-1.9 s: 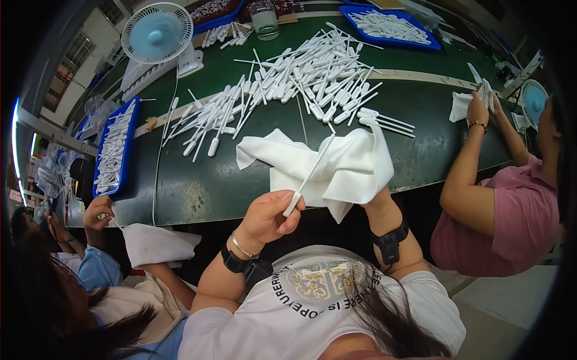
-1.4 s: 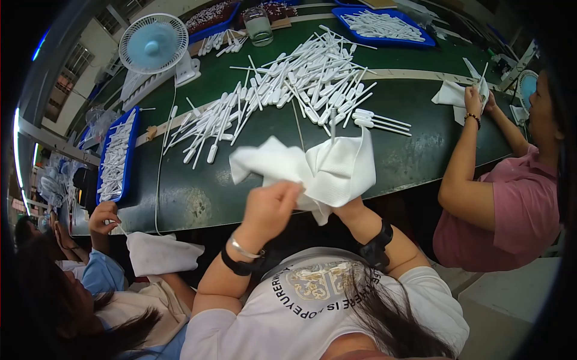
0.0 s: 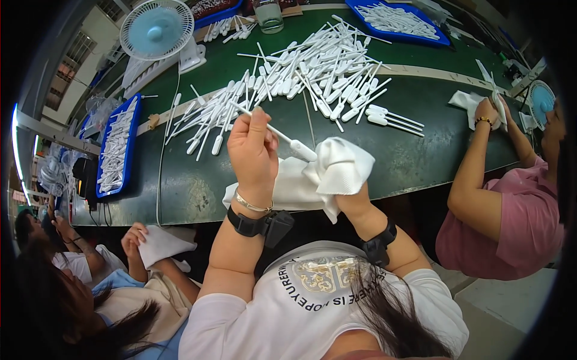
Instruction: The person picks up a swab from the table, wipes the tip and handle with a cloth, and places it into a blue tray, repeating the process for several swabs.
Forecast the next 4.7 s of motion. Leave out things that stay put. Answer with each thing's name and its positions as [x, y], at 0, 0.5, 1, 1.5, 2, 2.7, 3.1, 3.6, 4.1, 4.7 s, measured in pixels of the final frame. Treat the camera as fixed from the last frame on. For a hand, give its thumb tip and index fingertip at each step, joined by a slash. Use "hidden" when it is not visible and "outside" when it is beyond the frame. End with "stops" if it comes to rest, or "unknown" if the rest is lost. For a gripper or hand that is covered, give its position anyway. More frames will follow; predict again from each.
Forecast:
white cloth: [320, 175] [322, 164] [321, 171] [319, 165] [332, 169] [341, 170] [334, 170] [334, 175] [331, 174] [306, 162]
white plastic swab: [279, 134] [303, 140] [290, 141] [305, 150] [317, 122] [354, 15] hidden hidden hidden hidden
white plastic swab: hidden hidden hidden hidden hidden hidden hidden [311, 124] [306, 116] [336, 150]
left hand: [261, 113]/[268, 122] [316, 149]/[317, 150] [294, 143]/[299, 144] [321, 163]/[317, 159] [315, 132]/[315, 129] [365, 30]/[365, 24] [335, 71]/[333, 74] [317, 118]/[310, 110] [289, 145]/[292, 138] [320, 188]/[319, 185]
right hand: [323, 169]/[322, 151] [323, 160]/[319, 146] [333, 154]/[327, 143] [322, 163]/[315, 153] [341, 161]/[330, 149] [345, 179]/[335, 161] [349, 174]/[340, 157] [353, 163]/[345, 145] [355, 151]/[346, 138] [323, 168]/[318, 158]

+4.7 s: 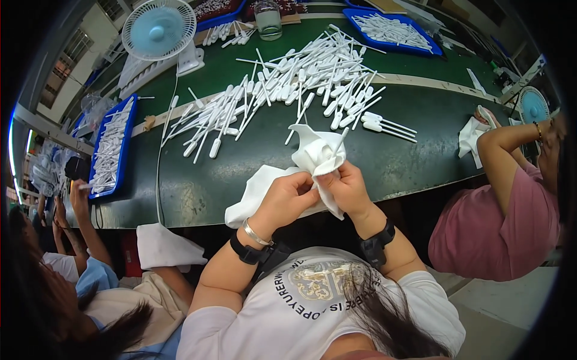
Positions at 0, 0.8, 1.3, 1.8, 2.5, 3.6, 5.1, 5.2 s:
white cloth: [305, 166] [315, 179] [294, 173] [303, 176] [328, 191] [333, 167] [326, 175] [318, 171]
white plastic swab: [334, 155] [270, 135] [315, 156] [343, 147] [339, 164] [312, 175] [273, 145] [277, 143]
left hand: [318, 192]/[317, 189] [278, 165]/[278, 167] [314, 191]/[310, 190] [318, 198]/[318, 191] [314, 195]/[321, 198] [291, 192]/[304, 204] [262, 128]/[272, 140] [274, 132]/[281, 143]
right hand: [321, 172]/[316, 162] [361, 164]/[335, 147] [335, 175]/[319, 155] [334, 172]/[334, 149] [320, 201]/[315, 179] [361, 148]/[351, 133] [324, 169]/[326, 157] [313, 167]/[316, 156]

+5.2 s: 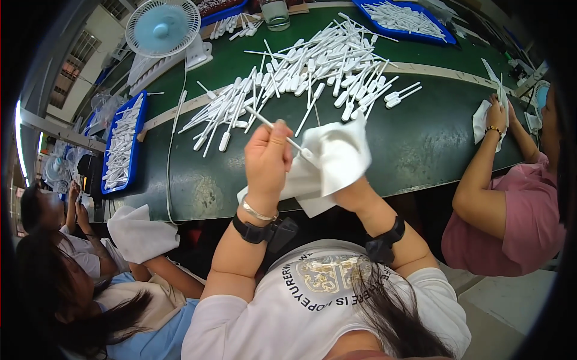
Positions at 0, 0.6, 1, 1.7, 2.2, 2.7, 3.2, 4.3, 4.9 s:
white cloth: [326, 164] [324, 160] [329, 170] [350, 165] [351, 162] [346, 164] [347, 167] [332, 178] [341, 154]
white plastic swab: [284, 136] [282, 124] [303, 127] [366, 40] [370, 13] hidden hidden hidden hidden
white plastic swab: [310, 109] [310, 109] [310, 109] [310, 109] hidden hidden hidden [316, 114] [280, 130]
left hand: [280, 125]/[288, 136] [290, 126]/[290, 142] [314, 146]/[314, 147] [358, 51]/[359, 56] [374, 26]/[377, 19] [380, 39]/[377, 38] [399, 52]/[390, 50] [314, 95]/[318, 93] [299, 166]/[309, 159]
right hand: [322, 161]/[324, 148] [310, 158]/[311, 146] [320, 165]/[322, 147] [356, 169]/[350, 150] [345, 165]/[340, 150] [346, 165]/[343, 157] [341, 177]/[333, 161] [346, 164]/[342, 150] [380, 132]/[355, 114]

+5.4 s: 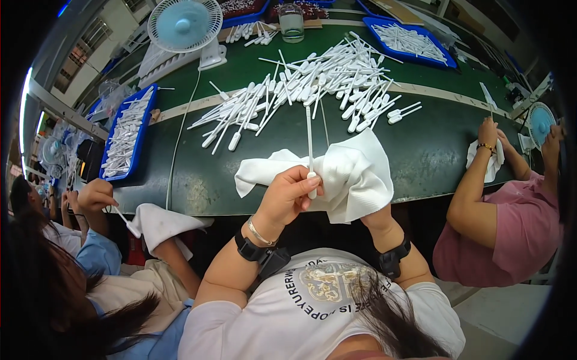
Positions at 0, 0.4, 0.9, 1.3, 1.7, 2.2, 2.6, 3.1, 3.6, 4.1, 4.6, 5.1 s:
white cloth: [341, 176] [342, 178] [339, 176] [350, 170] [338, 184] [342, 161] [331, 186] [324, 175] [328, 182] [349, 172] [341, 176] [335, 174]
white plastic swab: [310, 153] [314, 157] [349, 162] [333, 172] [340, 173] [328, 191] [335, 172] [334, 192] [334, 162] [331, 141] [310, 142] [298, 146]
left hand: [313, 177]/[315, 183] [315, 181]/[317, 186] [337, 197]/[332, 189] [324, 203]/[328, 206] [319, 192]/[331, 207] [310, 201]/[319, 217] [321, 202]/[329, 214] [325, 213]/[320, 208] [316, 179]/[326, 198] [323, 170]/[327, 172] [310, 136]/[319, 144] [296, 139]/[304, 149]
right hand: [363, 180]/[349, 159] [363, 179]/[353, 156] [336, 193]/[338, 166] [372, 163]/[365, 143] [340, 192]/[327, 175] [378, 164]/[362, 152] [320, 190]/[316, 179] [354, 175]/[361, 152] [329, 177]/[322, 168] [330, 175]/[332, 151] [318, 166]/[316, 161] [311, 174]/[304, 161]

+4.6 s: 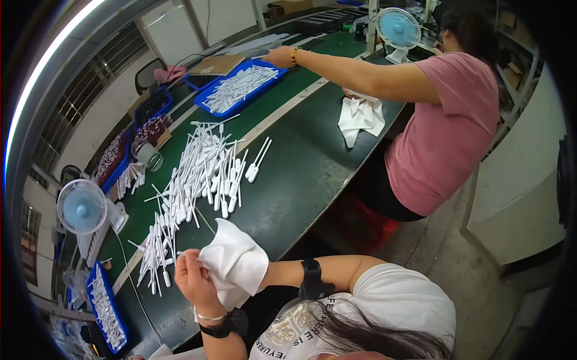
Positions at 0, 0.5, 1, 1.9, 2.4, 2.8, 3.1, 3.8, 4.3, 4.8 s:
white cloth: [232, 261] [233, 259] [231, 254] [231, 262] [235, 263] [237, 258] [241, 251] [250, 249] [258, 239] [260, 248]
white plastic swab: [191, 257] [190, 264] [193, 267] [191, 266] [191, 267] [188, 263] [190, 257] [198, 177] [209, 102] hidden
left hand: [190, 253]/[200, 252] [185, 261]/[195, 263] [182, 263]/[192, 266] [183, 264]/[192, 265] [179, 265]/[190, 264] [195, 262]/[200, 256] [195, 257]/[202, 254] [197, 164]/[204, 170] [215, 114]/[214, 104] [224, 193]/[216, 198]
right hand: [209, 268]/[207, 265] [215, 273]/[206, 267] [209, 271]/[204, 262] [212, 270]/[211, 264] [216, 283]/[206, 271] [220, 265]/[213, 263] [226, 264]/[219, 261] [248, 264]/[233, 245] [246, 263]/[231, 246] [258, 259]/[242, 239]

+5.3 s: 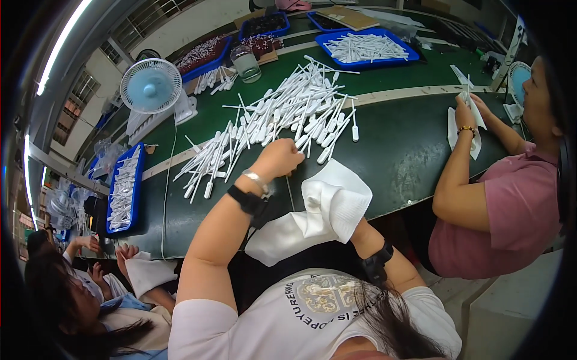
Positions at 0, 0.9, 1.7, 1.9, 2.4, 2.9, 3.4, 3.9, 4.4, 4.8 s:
white cloth: [320, 209] [315, 193] [299, 204] [303, 204] [303, 203] [312, 204] [308, 207] [301, 212] [300, 211] [309, 201]
white plastic swab: [302, 147] [271, 187] [302, 197] [303, 196] [289, 202] [300, 192] [331, 191] [319, 191] [323, 194] [297, 220]
left hand: [303, 156]/[295, 161] [267, 208]/[278, 210] [299, 229]/[302, 225] [302, 229]/[304, 225] [293, 226]/[297, 230] [295, 222]/[300, 220] [307, 226]/[307, 219] [299, 234]/[301, 230] [290, 230]/[290, 222] [279, 233]/[282, 235]
right hand: [315, 210]/[311, 193] [338, 182]/[325, 167] [295, 215]/[296, 190] [297, 217]/[297, 191] [307, 211]/[299, 193] [316, 219]/[315, 188] [320, 214]/[317, 187] [308, 210]/[299, 196] [302, 217]/[301, 194] [324, 200]/[323, 177]

